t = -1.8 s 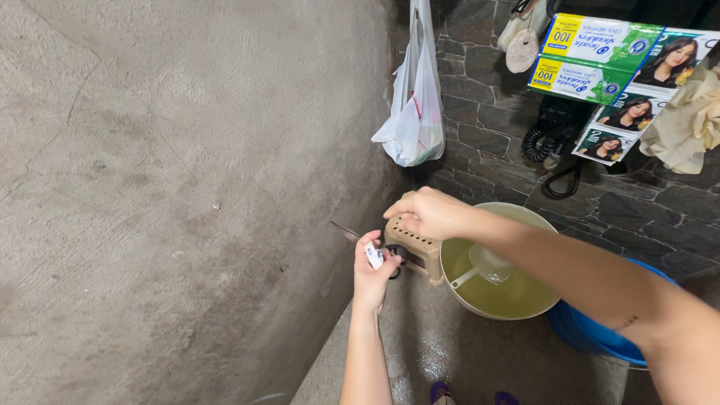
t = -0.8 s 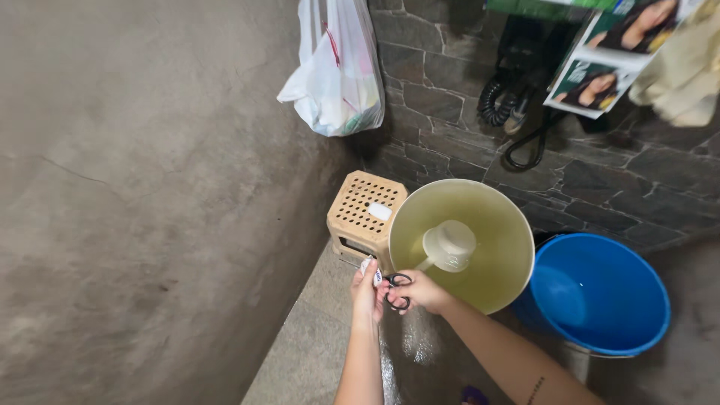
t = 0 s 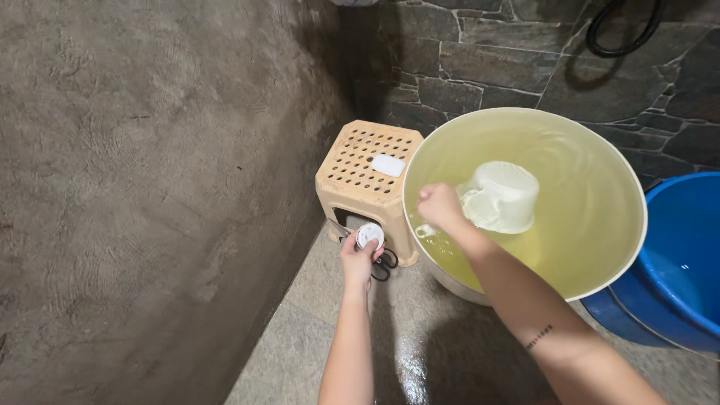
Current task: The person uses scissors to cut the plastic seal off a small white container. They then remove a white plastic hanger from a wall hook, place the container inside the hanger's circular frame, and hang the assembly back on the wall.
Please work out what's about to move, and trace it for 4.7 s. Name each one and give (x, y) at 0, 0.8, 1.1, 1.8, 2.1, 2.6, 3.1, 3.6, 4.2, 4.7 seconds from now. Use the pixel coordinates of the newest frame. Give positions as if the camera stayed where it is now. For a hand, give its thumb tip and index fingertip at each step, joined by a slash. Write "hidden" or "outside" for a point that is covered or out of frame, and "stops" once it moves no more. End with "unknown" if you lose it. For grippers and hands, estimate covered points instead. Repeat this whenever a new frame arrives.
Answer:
black-handled scissors: (370, 252) (350, 255) (349, 256) (258, 112) outside outside hidden hidden hidden hidden
small round white container (deodorizer block): (370, 236) (342, 250) (341, 248) (236, 89) outside outside outside outside outside outside
left hand: (375, 240)/(368, 229) (339, 246)/(347, 241) (336, 246)/(343, 231) (271, 99)/(256, 80) outside outside outside outside outside outside
right hand: (423, 204)/(424, 205) (355, 245)/(359, 243) (349, 245)/(358, 247) (268, 79)/(264, 87) outside outside unknown

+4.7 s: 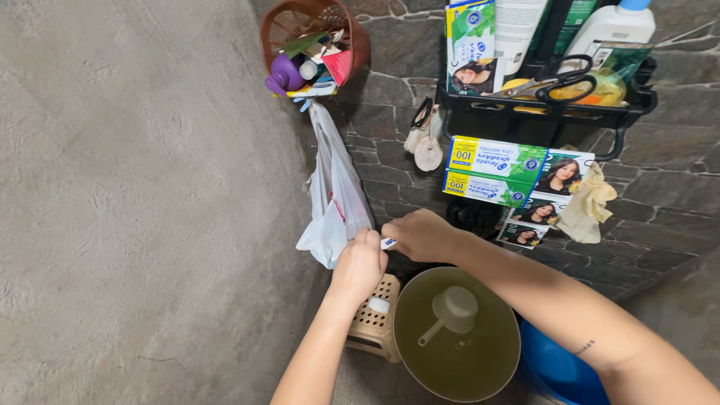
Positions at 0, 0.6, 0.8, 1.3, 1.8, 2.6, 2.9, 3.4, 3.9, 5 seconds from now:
small round white container (deodorizer block): (387, 243) (364, 261) (347, 239) (346, 233) (342, 230) (325, 202) (331, 189) (346, 196) (362, 209) (347, 244)
clear plastic seal: hidden (348, 265) (319, 253) (325, 232) (310, 233) (282, 221) (321, 212) hidden hidden hidden
white plastic bag: (335, 202) (335, 202) (335, 202) (335, 202) (335, 202) (340, 207) (341, 201) (344, 202) (353, 209) (347, 200)
left hand: (380, 252)/(374, 243) (337, 267)/(343, 272) (311, 255)/(315, 261) (328, 230)/(330, 226) (302, 228)/(312, 227) (287, 224)/(290, 220) (324, 213)/(329, 208) (346, 200)/(342, 194) (361, 206)/(366, 209) (325, 251)/(325, 221)
right hand: (393, 250)/(395, 239) (371, 263)/(362, 255) (354, 244)/(353, 236) (342, 239)/(339, 225) (344, 238)/(340, 221) (327, 205)/(327, 194) (333, 190)/(337, 181) (349, 196)/(346, 185) (363, 211)/(361, 198) (371, 241)/(360, 231)

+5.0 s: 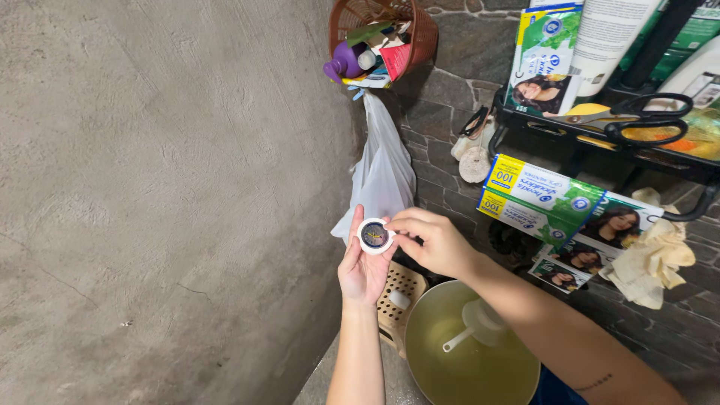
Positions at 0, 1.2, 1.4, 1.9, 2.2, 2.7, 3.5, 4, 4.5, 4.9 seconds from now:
black-handled scissors: (622, 118) (610, 142) (614, 140) (614, 115) stops
small round white container (deodorizer block): (375, 235) (418, 219) (420, 219) (456, 223) (433, 227) (385, 241) (373, 261) (364, 251) (364, 249) (363, 238)
left hand: (352, 236)/(360, 208) (393, 212)/(413, 207) (394, 211)/(418, 206) (437, 205)/(463, 217) (413, 206)/(438, 215) (371, 232)/(395, 218) (362, 240)/(379, 239) (345, 240)/(361, 227) (357, 242)/(363, 228) (369, 243)/(362, 226)
right hand: (397, 238)/(388, 225) (633, 168)/(620, 133) (645, 162)/(625, 132) (505, 204)/(494, 180) (447, 230)/(441, 222) (389, 228)/(383, 228) (384, 271)/(390, 259) (371, 245)/(379, 242) (368, 233)/(376, 241) (363, 229)/(370, 241)

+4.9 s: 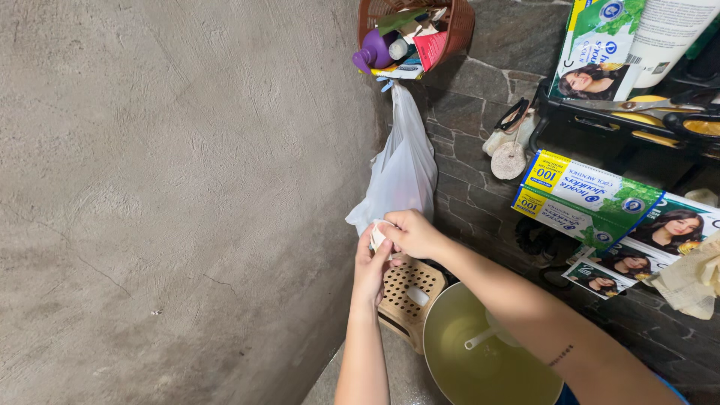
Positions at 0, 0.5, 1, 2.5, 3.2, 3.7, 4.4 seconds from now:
small round white container (deodorizer block): (380, 236) (370, 233) (360, 238) (387, 220) (390, 236) (388, 240) (382, 243)
white paper wrapper: hidden (391, 212) (381, 169) hidden hidden hidden hidden
left hand: (386, 240)/(379, 224) (357, 238)/(360, 220) (350, 225)/(354, 218) (368, 220)/(385, 208) (366, 226)/(397, 216) (367, 229)/(391, 218) (362, 234)/(384, 217)
right hand: (381, 226)/(387, 239) (395, 202)/(387, 211) (387, 163)/(394, 166) (392, 215)/(388, 208) (405, 236)/(407, 230) (398, 241)/(399, 231) (399, 231)/(393, 218)

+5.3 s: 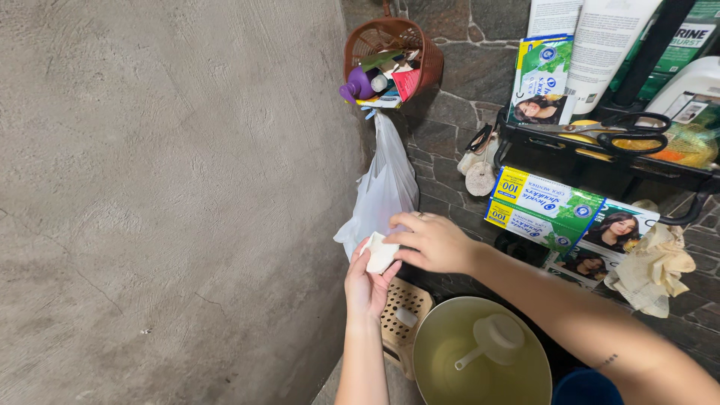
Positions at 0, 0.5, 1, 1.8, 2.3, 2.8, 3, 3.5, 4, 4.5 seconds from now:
small round white container (deodorizer block): (380, 254) (388, 249) (407, 224) (345, 65) (335, 65) (341, 70) (342, 69) (346, 63) stops
left hand: (363, 254)/(369, 240) (364, 246)/(370, 227) (414, 235)/(395, 207) (329, 71)/(331, 51) (320, 73)/(327, 49) (325, 77)/(333, 54) (326, 76)/(335, 52) (328, 72)/(340, 45) stops
right hand: (399, 257)/(390, 242) (420, 260)/(419, 254) (426, 221)/(392, 205) outside outside outside outside outside outside outside

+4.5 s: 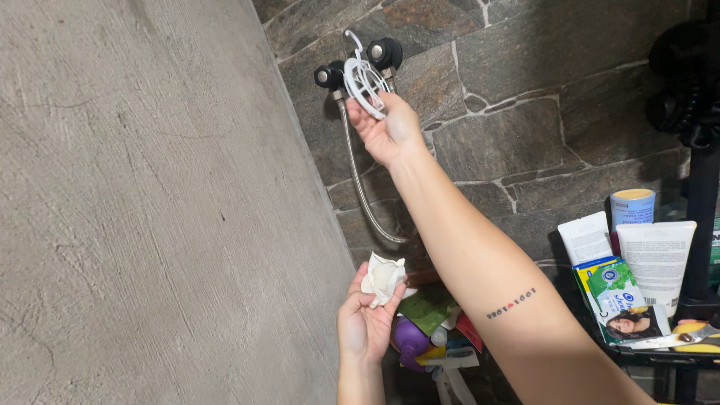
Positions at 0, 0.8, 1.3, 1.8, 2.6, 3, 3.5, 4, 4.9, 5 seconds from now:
small round white container (deodorizer block): (382, 279) outside outside outside outside outside outside outside outside outside
white round plastic hanger cage: (366, 87) (458, 382) outside outside outside outside outside outside outside outside
left hand: (370, 295)/(369, 262) outside/(415, 394) outside outside outside outside outside outside outside outside
right hand: (377, 91)/(357, 90) (471, 383)/(455, 352) outside outside outside outside outside outside outside outside

